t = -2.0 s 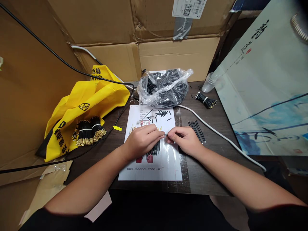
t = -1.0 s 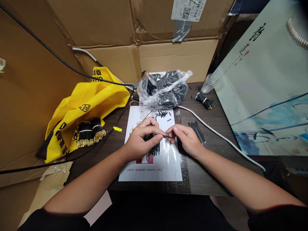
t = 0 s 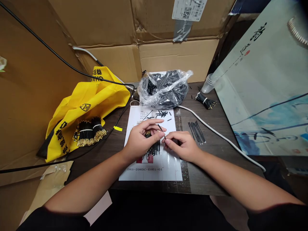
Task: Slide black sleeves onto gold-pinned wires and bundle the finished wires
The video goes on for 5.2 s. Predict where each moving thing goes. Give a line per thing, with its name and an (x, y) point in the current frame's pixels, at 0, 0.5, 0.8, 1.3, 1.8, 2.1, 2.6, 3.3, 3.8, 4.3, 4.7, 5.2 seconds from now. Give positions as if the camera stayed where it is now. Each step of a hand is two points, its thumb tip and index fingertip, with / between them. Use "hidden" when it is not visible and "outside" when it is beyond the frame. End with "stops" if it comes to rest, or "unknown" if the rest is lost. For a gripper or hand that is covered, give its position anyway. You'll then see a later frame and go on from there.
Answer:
black gold-pinned wire: (163, 133) (163, 135) (163, 135) (163, 135) (165, 134) (197, 127) (201, 130) hidden hidden hidden hidden hidden
short black sleeve: (160, 127) (160, 129) (160, 128) (160, 128) (162, 128) (195, 123) (198, 124) hidden hidden hidden hidden hidden
black gold-pinned wire: hidden hidden hidden hidden hidden hidden hidden hidden (153, 131) (160, 130) stops
short black sleeve: hidden hidden hidden hidden hidden hidden hidden (167, 118) (162, 129) (166, 126) stops
left hand: (165, 134)/(164, 123) (162, 133)/(162, 125) (162, 133)/(162, 124) (162, 132)/(163, 124) (158, 132)/(157, 114) (154, 128)/(154, 126) (154, 132)/(145, 135) (152, 131)/(146, 136) (152, 132)/(147, 137) (159, 134)/(156, 137) stops
right hand: (166, 142)/(164, 145) (165, 142)/(164, 144) (165, 142)/(163, 144) (165, 142)/(163, 144) (168, 142)/(167, 146) (196, 134)/(201, 140) (204, 134)/(211, 139) (170, 120)/(168, 121) (166, 130)/(162, 129) (169, 126)/(168, 125) stops

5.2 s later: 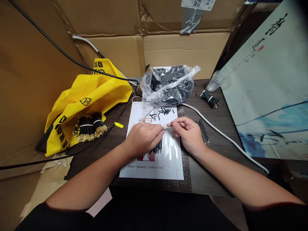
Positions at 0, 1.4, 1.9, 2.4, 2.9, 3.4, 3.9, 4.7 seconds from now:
black gold-pinned wire: (164, 129) (165, 128) (165, 130) (165, 129) (166, 130) (164, 131) (165, 130) (171, 131)
left hand: (163, 132)/(158, 134) (163, 132)/(159, 133) (164, 133)/(159, 134) (163, 132)/(159, 133) (163, 133)/(164, 132) stops
right hand: (173, 124)/(172, 124) (174, 124)/(173, 122) (175, 123)/(173, 122) (174, 125)/(172, 123) (170, 128)/(170, 129) (176, 127)/(170, 127) (175, 133)/(170, 128) (177, 141)/(178, 144)

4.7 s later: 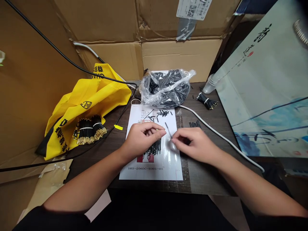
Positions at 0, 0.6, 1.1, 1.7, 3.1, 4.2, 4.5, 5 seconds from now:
black gold-pinned wire: (169, 132) (205, 131) hidden hidden hidden hidden hidden hidden
short black sleeve: (167, 126) (202, 125) hidden hidden hidden hidden hidden hidden
black gold-pinned wire: hidden hidden hidden hidden (159, 129) (168, 137) stops
short black sleeve: hidden hidden hidden hidden (159, 118) (171, 136) stops
left hand: (166, 132)/(163, 134) (157, 134)/(147, 137) (153, 135)/(147, 139) (152, 136)/(147, 141) (157, 130)/(154, 134) (166, 140)/(166, 139) (166, 141)/(166, 139) (165, 143)/(168, 140)
right hand: (176, 142)/(176, 145) (208, 134)/(211, 137) (186, 126)/(185, 124) (160, 120)/(158, 123) (161, 120)/(161, 119) (174, 139)/(174, 134) (172, 141)/(171, 136) (171, 141)/(168, 138)

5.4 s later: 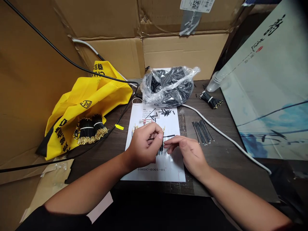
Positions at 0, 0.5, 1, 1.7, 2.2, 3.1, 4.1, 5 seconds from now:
black gold-pinned wire: (165, 137) (170, 134) (172, 133) (194, 130) (196, 131) hidden hidden hidden
short black sleeve: (172, 135) (177, 131) (177, 126) (192, 124) (193, 124) hidden hidden hidden
short black sleeve: hidden hidden hidden hidden hidden (165, 115) (172, 130) (172, 134)
left hand: (163, 135)/(162, 140) (168, 132)/(165, 130) (170, 131)/(170, 124) (158, 135)/(153, 138) (155, 136)/(148, 137) (154, 133)/(149, 138) (164, 136)/(163, 135) (166, 138)/(166, 136)
right hand: (181, 141)/(165, 144) (164, 143)/(163, 144) (165, 144)/(165, 147) (196, 138)/(201, 143) (198, 136)/(203, 142) (169, 118)/(167, 118) (176, 132)/(172, 130) (174, 136)/(171, 135)

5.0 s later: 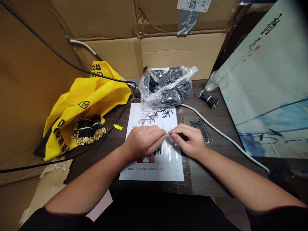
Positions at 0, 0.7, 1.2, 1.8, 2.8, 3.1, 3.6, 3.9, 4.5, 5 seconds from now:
black gold-pinned wire: (167, 134) (166, 134) (168, 137) (168, 136) (164, 132) (164, 131) (161, 129) (163, 132) (160, 145) (161, 144)
short black sleeve: (170, 134) (169, 134) (170, 137) hidden (167, 130) (167, 130) (165, 127) (166, 132) (158, 134) (159, 134)
left hand: (164, 138)/(164, 136) (164, 138)/(164, 136) (165, 139)/(166, 137) (165, 140)/(165, 140) (164, 136)/(163, 133) (163, 135)/(164, 132) (162, 132)/(161, 131) (166, 135)/(160, 136) (167, 145)/(155, 145) (167, 145)/(158, 146)
right hand: (172, 136)/(169, 135) (172, 137)/(169, 135) (171, 138)/(168, 139) (171, 136)/(171, 146) (172, 133)/(168, 130) (171, 135)/(166, 126) (173, 134)/(168, 122) (170, 135)/(164, 133) (161, 162)/(156, 162) (162, 156)/(165, 157)

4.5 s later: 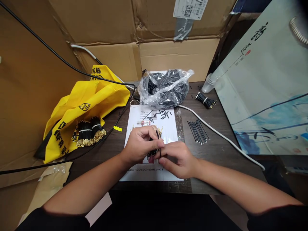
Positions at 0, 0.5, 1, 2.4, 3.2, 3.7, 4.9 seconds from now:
black gold-pinned wire: (159, 144) (161, 144) (187, 132) (190, 130) hidden hidden hidden
short black sleeve: (157, 134) (158, 135) (185, 125) (187, 123) hidden hidden hidden
left hand: (166, 145)/(154, 145) (166, 144)/(157, 145) (158, 131)/(151, 135) (153, 135)/(148, 138) (157, 133)/(152, 139) (156, 132)/(155, 134) (158, 132)/(158, 130)
right hand: (161, 161)/(156, 161) (162, 155)/(164, 157) (189, 142)/(194, 148) (191, 135)/(194, 132) (163, 120)/(158, 117) (163, 119)/(159, 116) (166, 119)/(160, 117)

